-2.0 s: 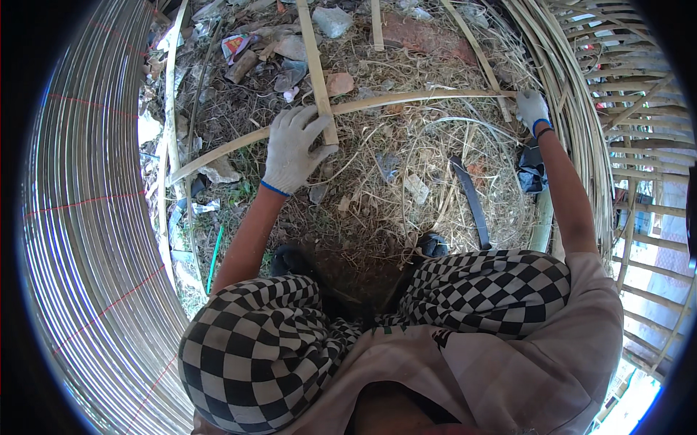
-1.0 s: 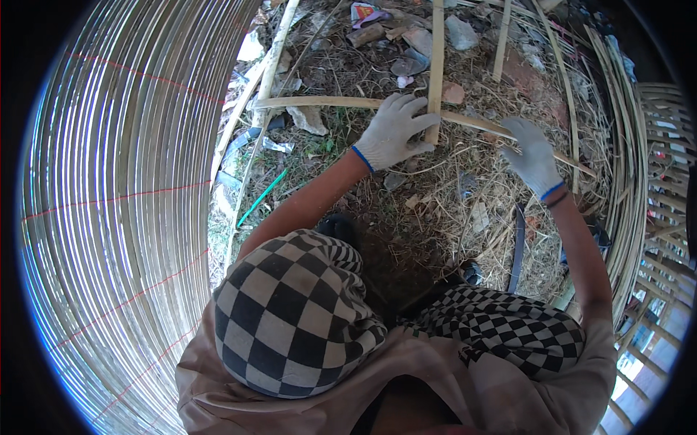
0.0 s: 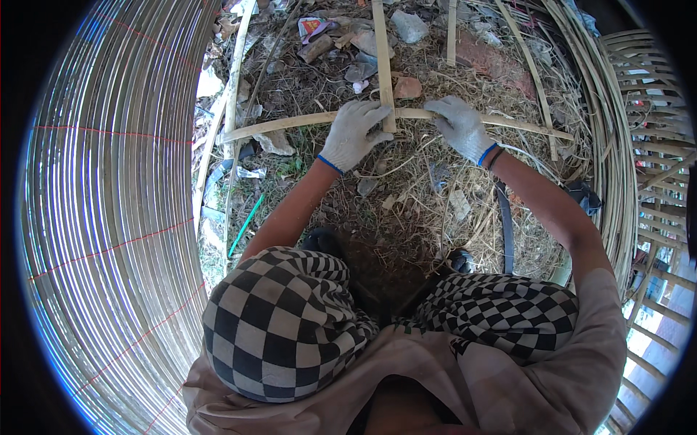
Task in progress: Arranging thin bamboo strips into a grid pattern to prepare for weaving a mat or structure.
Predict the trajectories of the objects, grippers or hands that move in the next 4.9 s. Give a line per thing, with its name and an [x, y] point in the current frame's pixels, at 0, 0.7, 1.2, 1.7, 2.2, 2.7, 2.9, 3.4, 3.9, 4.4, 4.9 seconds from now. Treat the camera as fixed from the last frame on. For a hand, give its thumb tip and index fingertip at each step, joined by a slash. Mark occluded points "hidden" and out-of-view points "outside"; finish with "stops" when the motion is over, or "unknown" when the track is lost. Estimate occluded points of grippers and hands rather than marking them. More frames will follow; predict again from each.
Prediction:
speckled bamboo strip: hidden hidden hidden hidden hidden hidden hidden [614, 173] [671, 189] [623, 120] [591, 121]
left hand: [390, 137]/[391, 108] [387, 136]/[389, 111] [392, 136]/[391, 114] [391, 140]/[386, 116] [385, 138]/[387, 111] [378, 137]/[379, 112] [377, 137]/[378, 112] [376, 136]/[378, 112] [377, 141]/[380, 115] [380, 138]/[379, 114] [387, 137]/[387, 111]
right hand: [440, 120]/[429, 109] [440, 120]/[428, 108] [426, 116]/[417, 91] [396, 127]/[386, 97] [390, 129]/[383, 100] [471, 93]/[467, 67] [601, 129]/[615, 125] [614, 172]/[613, 183] [676, 207]/[675, 226] [629, 136]/[621, 142] [612, 145]/[612, 163]

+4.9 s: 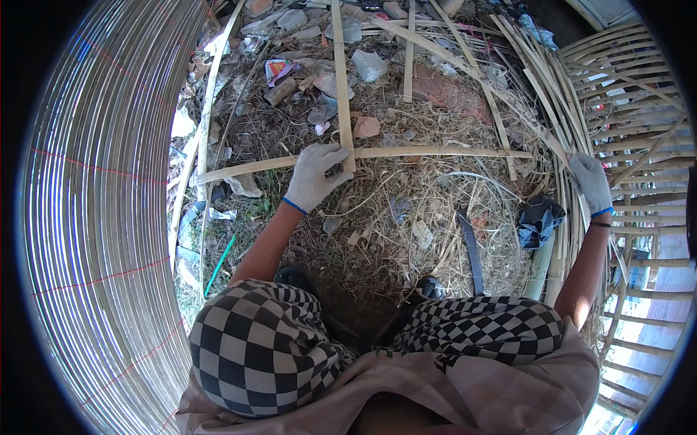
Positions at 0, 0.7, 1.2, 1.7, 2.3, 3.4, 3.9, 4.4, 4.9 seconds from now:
speckled bamboo strip: [544, 135] [467, 119] [447, 117] [470, 98] [449, 72] [449, 72] [449, 72] [459, 73] [474, 104]
flat pinkish stone: [329, 85] [329, 85] [329, 85] [329, 85] [329, 85] [289, 83] [287, 113] hidden hidden
right hand: [567, 154]/[569, 170] [476, 120]/[482, 135] [459, 118]/[467, 133] [478, 100]/[486, 109] [337, 77]/[338, 55] [287, 72]/[308, 62] [291, 87]/[302, 96] [426, 53]/[433, 52] [481, 89]/[481, 86]

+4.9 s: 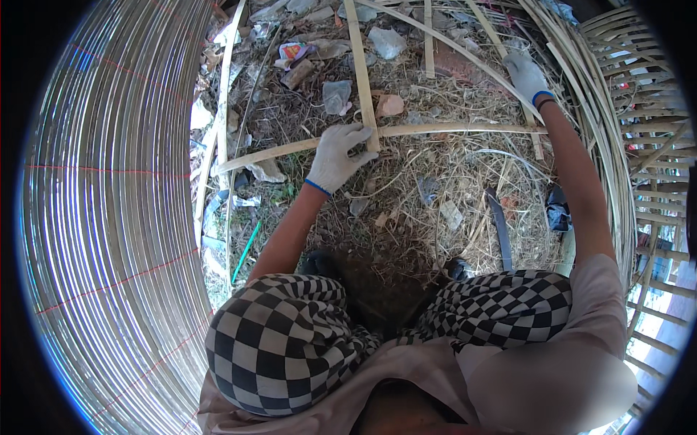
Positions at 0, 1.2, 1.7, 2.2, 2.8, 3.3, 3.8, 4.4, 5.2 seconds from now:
speckled bamboo strip: [501, 82] [495, 90] [446, 84] [397, 85] [379, 96] [374, 105] [367, 124] [372, 120] [369, 126]
right hand: [507, 66]/[506, 62] [509, 100]/[509, 90] [464, 93]/[466, 88] [418, 92]/[429, 89] [412, 101]/[422, 96] [391, 111]/[405, 105] [388, 122]/[401, 114] [391, 115]/[398, 114] [384, 121]/[388, 119]

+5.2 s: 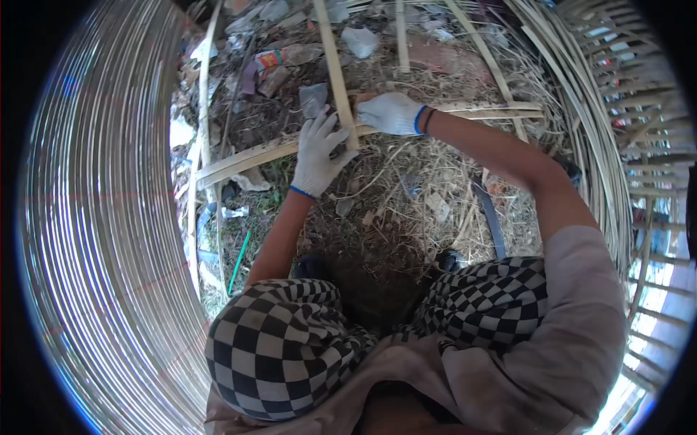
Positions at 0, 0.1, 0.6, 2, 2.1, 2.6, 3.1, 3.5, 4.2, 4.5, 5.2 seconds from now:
speckled bamboo strip: [351, 123] [358, 120] [363, 119] [359, 120] [358, 121] [365, 119] stops
left hand: [354, 151]/[350, 129] [353, 152]/[349, 130] [350, 151]/[348, 127] [353, 152]/[349, 129] [354, 153]/[350, 129] [357, 158]/[348, 129] [353, 158]/[350, 112] [349, 154]/[347, 116] [346, 143]/[347, 116] [344, 140]/[346, 116] [341, 144]/[341, 119]
right hand: [366, 117]/[370, 114] [373, 119]/[373, 112] [446, 114]/[441, 99] [386, 131]/[381, 102] [376, 131]/[369, 98] [360, 140]/[345, 106] [356, 141]/[354, 98] [384, 96]/[386, 81] [563, 94]/[570, 80] [568, 94]/[572, 88] [574, 84]/[581, 83]

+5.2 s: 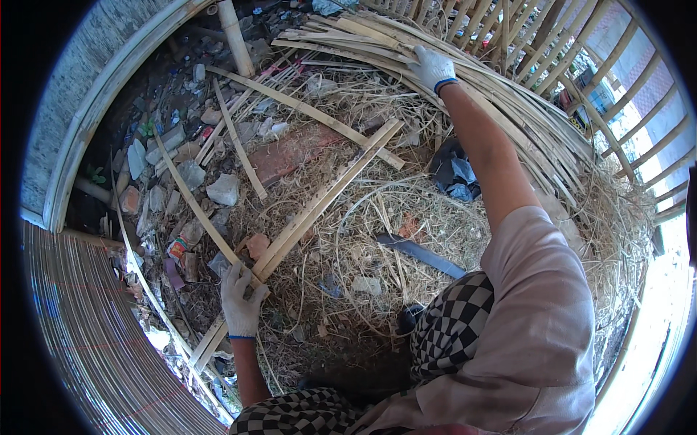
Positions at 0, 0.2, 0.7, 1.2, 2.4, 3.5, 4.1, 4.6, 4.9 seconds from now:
pale bamboo strip: hidden hidden [430, 57] [383, 48] [312, 148] [237, 211] [230, 217] [247, 223] [254, 214]
tan bamboo strip: hidden hidden [429, 62] [388, 56] [311, 152] [245, 211] [236, 215] stops
left hand: [263, 291]/[248, 274] [263, 289]/[249, 273] [260, 286]/[249, 275] [258, 265]/[252, 273] [256, 260]/[236, 250] unknown
right hand: [410, 60]/[415, 51] [420, 46]/[412, 35] [416, 60]/[417, 48] [336, 64]/[342, 41] [289, 183]/[293, 157] [211, 256]/[236, 232] [220, 256]/[209, 242] [253, 228]/[239, 218] [268, 208]/[257, 206]

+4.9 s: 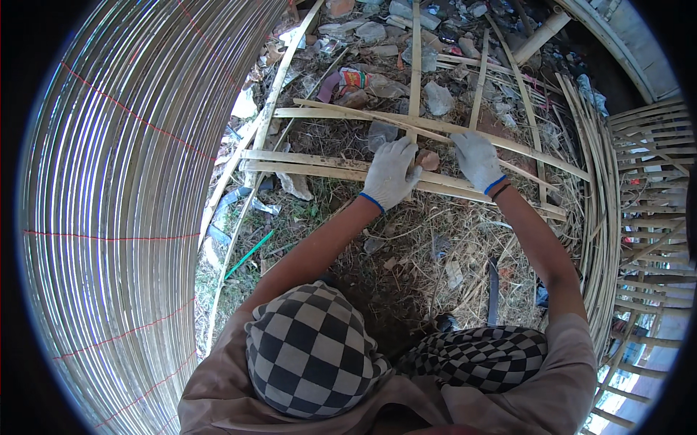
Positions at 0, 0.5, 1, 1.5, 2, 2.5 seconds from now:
pale bamboo strip: [446, 140] [428, 134] [411, 132] [411, 133] [409, 143] [410, 144]
left hand: [417, 167]/[415, 146] [419, 166]/[416, 148] [419, 168]/[415, 153] [421, 170]/[413, 139] [422, 168]/[404, 132] [418, 166]/[401, 131]
right hand: [459, 150]/[456, 140] [437, 137]/[432, 125] [414, 135]/[406, 122] [423, 137]/[416, 124] [414, 147]/[407, 136] [415, 144]/[413, 130]

